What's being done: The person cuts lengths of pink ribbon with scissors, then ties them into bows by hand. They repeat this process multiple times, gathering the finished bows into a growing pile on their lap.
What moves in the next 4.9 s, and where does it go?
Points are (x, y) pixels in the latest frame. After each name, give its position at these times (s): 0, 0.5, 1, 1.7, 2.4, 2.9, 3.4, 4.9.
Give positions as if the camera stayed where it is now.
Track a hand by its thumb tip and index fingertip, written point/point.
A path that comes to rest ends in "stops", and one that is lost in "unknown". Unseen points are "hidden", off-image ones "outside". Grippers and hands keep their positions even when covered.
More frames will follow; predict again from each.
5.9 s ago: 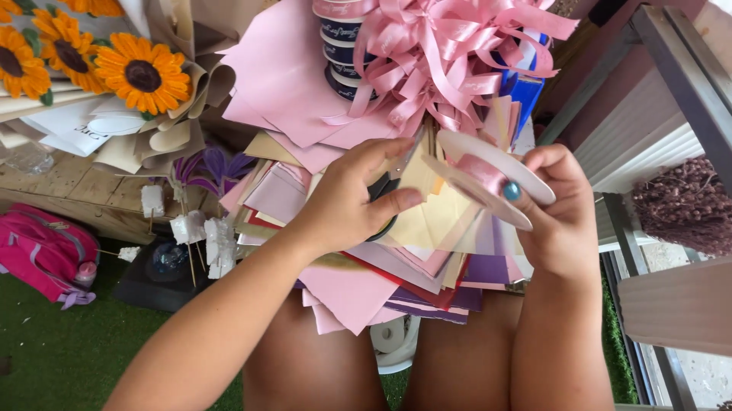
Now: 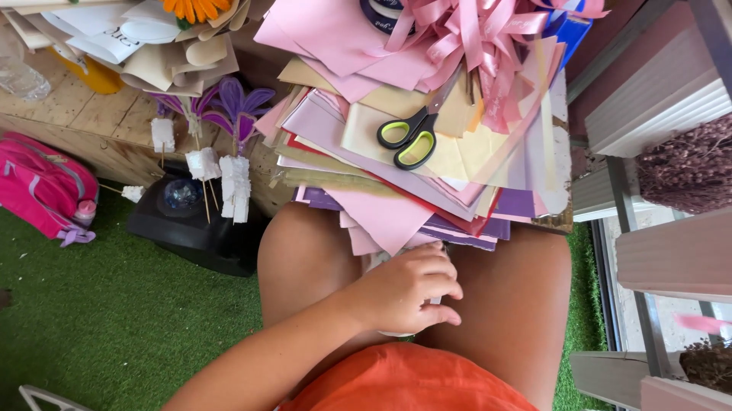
black and green scissors: (419, 127) (419, 127) (419, 127) (419, 127) (419, 127) (419, 127) (419, 127) (418, 87)
length of pink satin ribbon: hidden (498, 94) outside (407, 15) (435, 97) (516, 96) (709, 189) hidden
left hand: (462, 322)/(456, 299) outside outside outside (428, 93)/(426, 59) (461, 179)/(461, 192) (499, 32)/(505, 65) (427, 94)/(419, 84)

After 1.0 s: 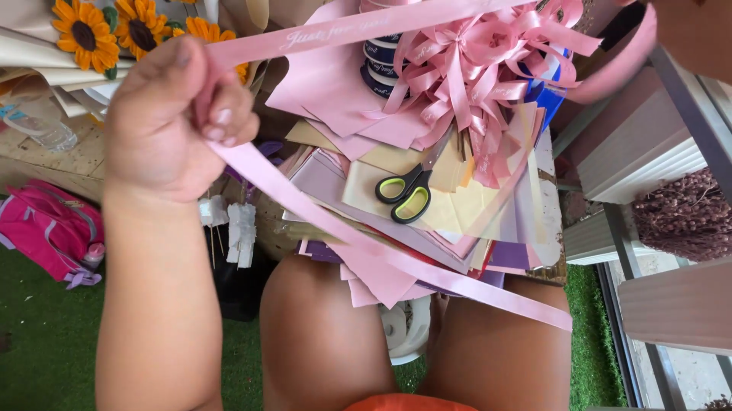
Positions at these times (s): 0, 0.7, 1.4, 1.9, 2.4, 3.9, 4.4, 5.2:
black and green scissors: (415, 184) (415, 184) (415, 184) (415, 184) (415, 184) (406, 160) (467, 282) (506, 264)
length of pink satin ribbon: (286, 46) (394, 102) (424, 165) (494, 172) (679, 268) hidden (662, 134) (594, 229)
left hand: (200, 58)/(204, 102) (318, 52)/(338, 45) (417, 163)/(414, 132) (447, 247)/(447, 260) (464, 138)/(475, 157) (415, 165)/(409, 153) (447, 329)/(507, 309) (513, 331)/(530, 288)
right hand: outside (458, 166)/(448, 155) (443, 179)/(448, 152) (515, 122)/(543, 113) outside unknown

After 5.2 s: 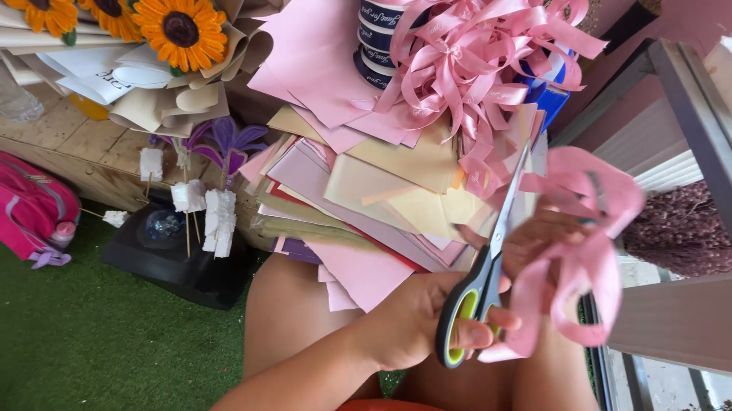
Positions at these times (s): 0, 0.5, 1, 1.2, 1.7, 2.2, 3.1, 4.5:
black and green scissors: (485, 268) (423, 295) (429, 288) (400, 249) (366, 201) stops
length of pink satin ribbon: (578, 234) (512, 223) (526, 249) (541, 243) (597, 182) (614, 161) (428, 168) (402, 150)
left hand: (488, 337)/(509, 291) (421, 385)/(452, 319) (417, 377)/(466, 309) (406, 314)/(430, 272) (487, 178)/(463, 100) (409, 147)/(414, 138) (421, 161)/(413, 159) (400, 140)/(377, 159)
right hand: (579, 239)/(599, 227) (526, 189)/(515, 200) (514, 224)/(524, 236) (587, 216)/(569, 223) (616, 149)/(671, 129) (662, 163)/(682, 136) (421, 157)/(435, 135) (452, 142)/(408, 133)

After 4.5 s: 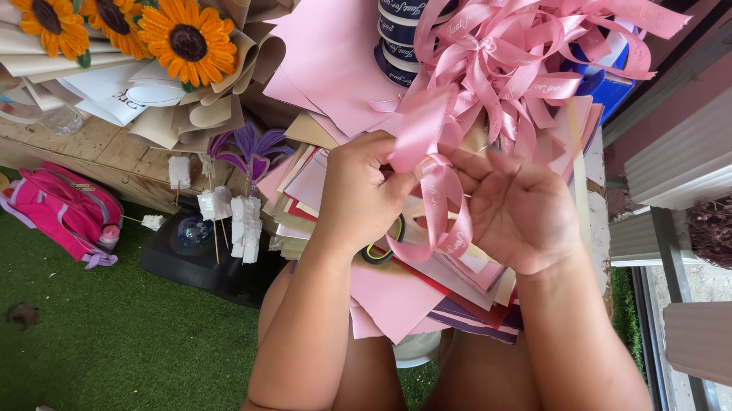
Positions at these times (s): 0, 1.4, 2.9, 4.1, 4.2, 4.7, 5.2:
length of pink satin ribbon: (432, 171) (463, 173) (513, 229) (522, 247) (509, 254) (516, 254) (492, 284)
left hand: (430, 159)/(404, 182) (459, 186)/(475, 162) (389, 193)/(378, 222) (470, 159)/(470, 159) (469, 155)/(470, 157) (482, 202)/(492, 212) (500, 207)/(492, 218)
right hand: (491, 157)/(439, 147) (471, 183)/(458, 166) (532, 266)/(519, 246) (524, 285)/(509, 259) (516, 300)/(492, 271) (552, 302)/(511, 261) (471, 291)/(460, 291)

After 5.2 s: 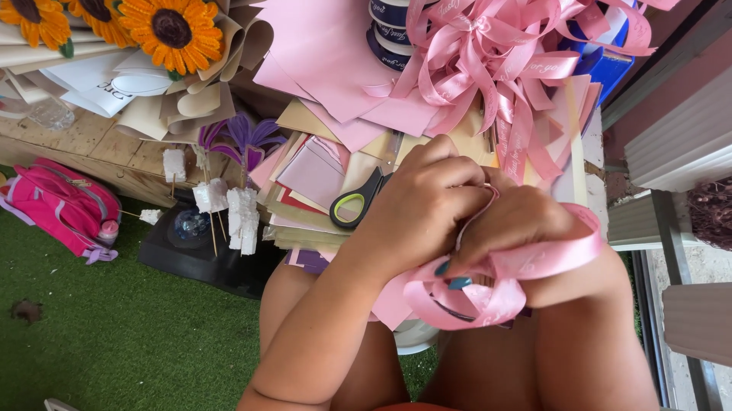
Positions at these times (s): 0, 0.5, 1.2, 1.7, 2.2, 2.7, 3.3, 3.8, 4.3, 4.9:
length of pink satin ribbon: (480, 274) (515, 246) (424, 193) (498, 195) (534, 175) (583, 159) (579, 261) outside outside hidden
bunch of pink ribbon bows: hidden hidden hidden hidden (504, 2) (498, 156) (483, 224) (409, 211) (411, 198) (374, 208)
left hand: (490, 195)/(481, 207) (457, 191)/(473, 182) (346, 89)/(364, 103) (464, 49)/(472, 60) (496, 22)/outside (544, 87)/(542, 34) (488, 140)/(502, 135) (451, 148)/(448, 152) (420, 139)/(432, 133) (379, 133)/(407, 135)
right hand: (458, 282)/(448, 282) (516, 261)/(488, 237) (437, 180)/(439, 221) (463, 194)/(467, 221) (562, 173)/(538, 165) (617, 143)/(634, 136) (557, 251)/(492, 200) outside (511, 59)/(494, 45) outside

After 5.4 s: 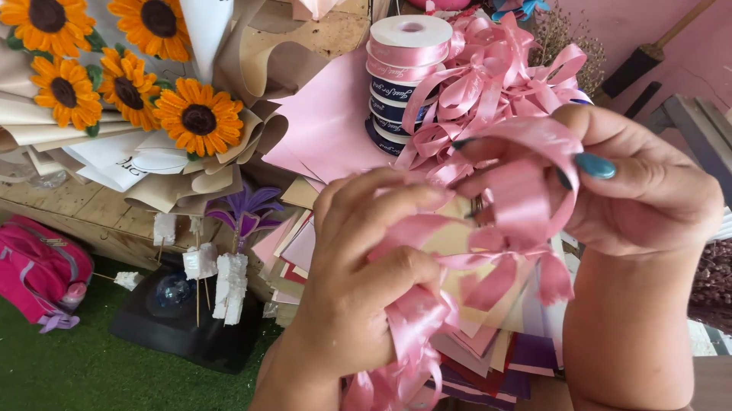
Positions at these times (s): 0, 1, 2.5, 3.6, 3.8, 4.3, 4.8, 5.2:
bunch of pink ribbon bows: (406, 337) (387, 351) (415, 324) (417, 333) (416, 329) (342, 345) (413, 389) (434, 340)
pink ribbon bow: hidden (458, 148) (442, 178) hidden hidden hidden hidden hidden
pink ribbon bow: hidden hidden hidden hidden (501, 242) (486, 256) (460, 239) (446, 238)
left hand: (447, 265)/(436, 277) (323, 381)/(349, 376) (434, 250)/(429, 253) (441, 280)/(413, 285) (429, 272)/(413, 266) (122, 371)/(156, 354) (419, 355)/(440, 370) (406, 229)/(446, 212)
right hand: (582, 183)/(548, 163) (486, 127)/(482, 90) (452, 172)/(444, 180) (465, 262)/(457, 246) (466, 272)/(428, 234) (457, 257)/(458, 236) (449, 226)/(449, 221) (456, 268)/(444, 257)

